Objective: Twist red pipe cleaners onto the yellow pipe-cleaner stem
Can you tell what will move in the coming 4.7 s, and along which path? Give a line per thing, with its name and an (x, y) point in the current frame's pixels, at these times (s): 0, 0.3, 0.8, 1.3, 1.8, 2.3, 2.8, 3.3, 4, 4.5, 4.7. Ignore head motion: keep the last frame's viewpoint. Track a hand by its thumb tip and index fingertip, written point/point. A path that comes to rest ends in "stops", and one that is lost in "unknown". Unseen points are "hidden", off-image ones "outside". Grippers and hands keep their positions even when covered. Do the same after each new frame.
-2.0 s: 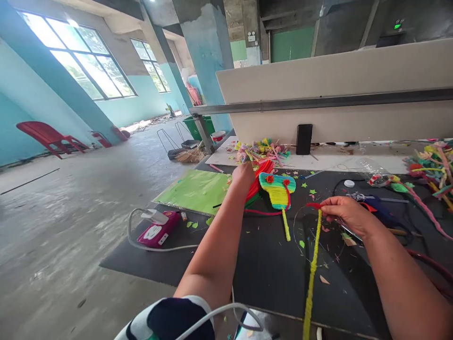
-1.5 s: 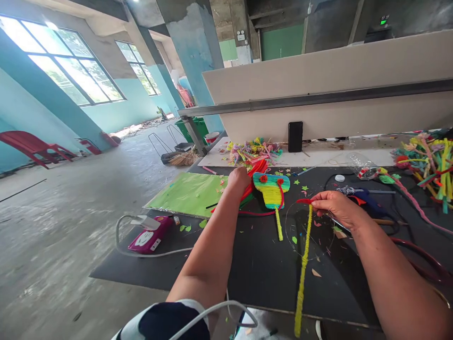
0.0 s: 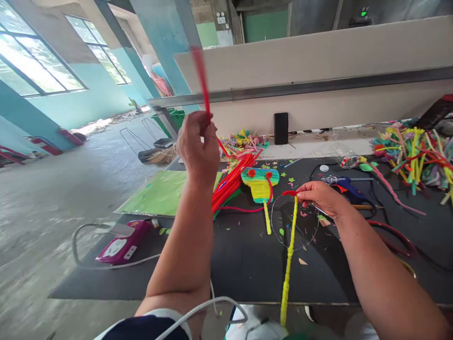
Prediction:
red pipe cleaner: (205, 96) (296, 169) (308, 192) (307, 194) (301, 182) (293, 175) (292, 191) (293, 191) (296, 190) (300, 192) (302, 193)
left hand: (218, 132)/(218, 124) (280, 177)/(285, 178) (292, 193)/(295, 191) (292, 192)/(293, 193) (294, 188)/(290, 191) (283, 184)/(288, 186) (281, 193)/(285, 197) (284, 191)/(286, 193) (290, 192)/(288, 194) (292, 193)/(293, 192) (295, 194)/(295, 194)
right hand: (297, 198)/(298, 196) (299, 195)/(300, 195) (298, 194)/(299, 195) (297, 195)/(299, 197) (298, 196)/(300, 196) (301, 195)/(302, 195) (303, 194)/(303, 195) (302, 194)/(301, 194) (301, 191)/(302, 193) stops

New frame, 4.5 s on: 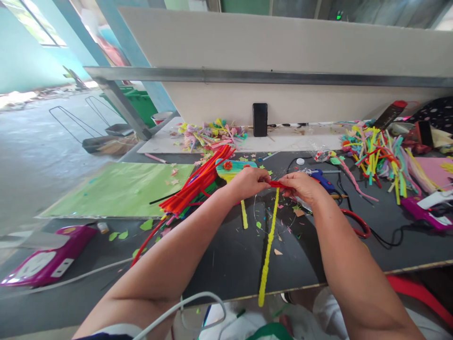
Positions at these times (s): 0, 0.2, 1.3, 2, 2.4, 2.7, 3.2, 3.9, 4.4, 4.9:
red pipe cleaner: (276, 184) (278, 185) (280, 188) (279, 187) (279, 189) (275, 187) (271, 189) (260, 168) (272, 182) (272, 179)
right hand: (278, 182)/(278, 185) (277, 182)/(278, 185) (276, 182)/(278, 186) (277, 187)/(275, 184) (276, 186)/(276, 187) (277, 191)/(274, 188) (277, 191)/(275, 189) (277, 190)/(276, 187) (275, 184)/(275, 187) (275, 185)/(279, 190)

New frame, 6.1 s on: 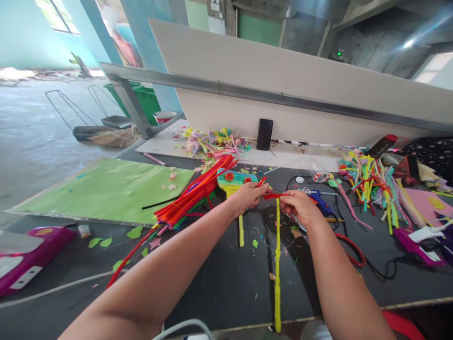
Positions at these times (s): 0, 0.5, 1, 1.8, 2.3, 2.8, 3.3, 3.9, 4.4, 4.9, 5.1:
yellow pipe-cleaner stem with wire hoop: (277, 257) (277, 257) (278, 258) (276, 255) (275, 255) (274, 252) (280, 241) (265, 252) (262, 251) (262, 252) (256, 250)
red pipe cleaner: (260, 184) (263, 187) (263, 188) (264, 187) (269, 193) (263, 186) (263, 185) (270, 187) stops
left hand: (270, 185)/(272, 193) (274, 196)/(268, 201) (274, 197)/(269, 201) (274, 196)/(270, 195) (269, 197)/(271, 197) (271, 187)/(269, 193) (273, 192)/(269, 194) (280, 195)/(277, 197) stops
right hand: (279, 199)/(282, 201) (281, 193)/(277, 197) (274, 200)/(275, 202) (277, 197)/(278, 199) (278, 197)/(277, 199) (278, 193)/(279, 192) (294, 186)/(296, 185) (279, 191)/(281, 188) (279, 191)/(281, 187) (278, 191)/(277, 192) (278, 191)/(278, 193)

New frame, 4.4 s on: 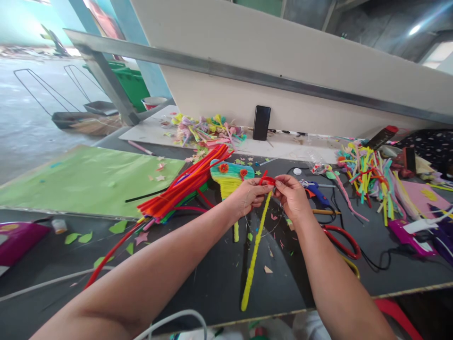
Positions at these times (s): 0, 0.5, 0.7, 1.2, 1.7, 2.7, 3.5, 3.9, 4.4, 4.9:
yellow pipe-cleaner stem with wire hoop: (257, 245) (256, 246) (251, 244) (249, 241) (247, 238) (256, 240) (261, 243) (264, 245) (264, 244) (260, 243)
left hand: (276, 187)/(271, 189) (275, 187)/(271, 189) (275, 185)/(269, 186) (273, 183)/(267, 187) (271, 181)/(267, 185) (276, 193)/(275, 195) (278, 196)/(274, 197) (279, 197)/(273, 197) (275, 187)/(271, 187) (272, 183)/(267, 185)

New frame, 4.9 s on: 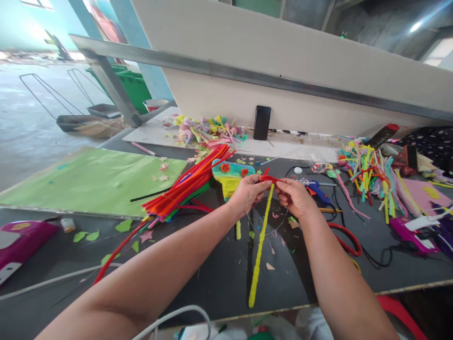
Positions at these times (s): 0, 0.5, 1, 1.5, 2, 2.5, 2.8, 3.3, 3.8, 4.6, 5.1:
yellow pipe-cleaner stem with wire hoop: (262, 240) (258, 237) (267, 234) (262, 239) (249, 237) (246, 240) (244, 240) (245, 241) (251, 244) (250, 238) (246, 240)
left hand: (273, 181)/(268, 184) (270, 180)/(265, 182) (270, 186)/(265, 174) (275, 184)/(270, 185) (268, 179)/(265, 182) (273, 183)/(269, 186) (274, 184)/(270, 186) (275, 186)/(271, 186) (275, 188)/(274, 187) (267, 179)/(264, 180) (269, 180)/(266, 182)
right hand: (278, 182)/(277, 185) (277, 182)/(276, 183) (285, 181)/(287, 185) (279, 183)/(281, 186) (276, 184)/(275, 186) (275, 185)/(274, 184) (276, 185)/(275, 187) stops

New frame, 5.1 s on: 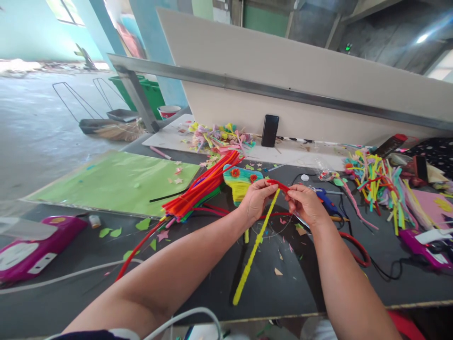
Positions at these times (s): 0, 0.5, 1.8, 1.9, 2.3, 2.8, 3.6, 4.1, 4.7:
red pipe cleaner: (274, 182) (280, 189) (279, 189) (279, 189) (278, 192) (273, 187) (279, 189) stops
left hand: (279, 186)/(275, 188) (285, 193)/(283, 194) (283, 193)/(282, 194) (283, 194)/(283, 195) (287, 199)/(286, 201) (279, 190)/(277, 195) (285, 197)/(283, 198) (286, 202)/(284, 201) (284, 196)/(281, 197)

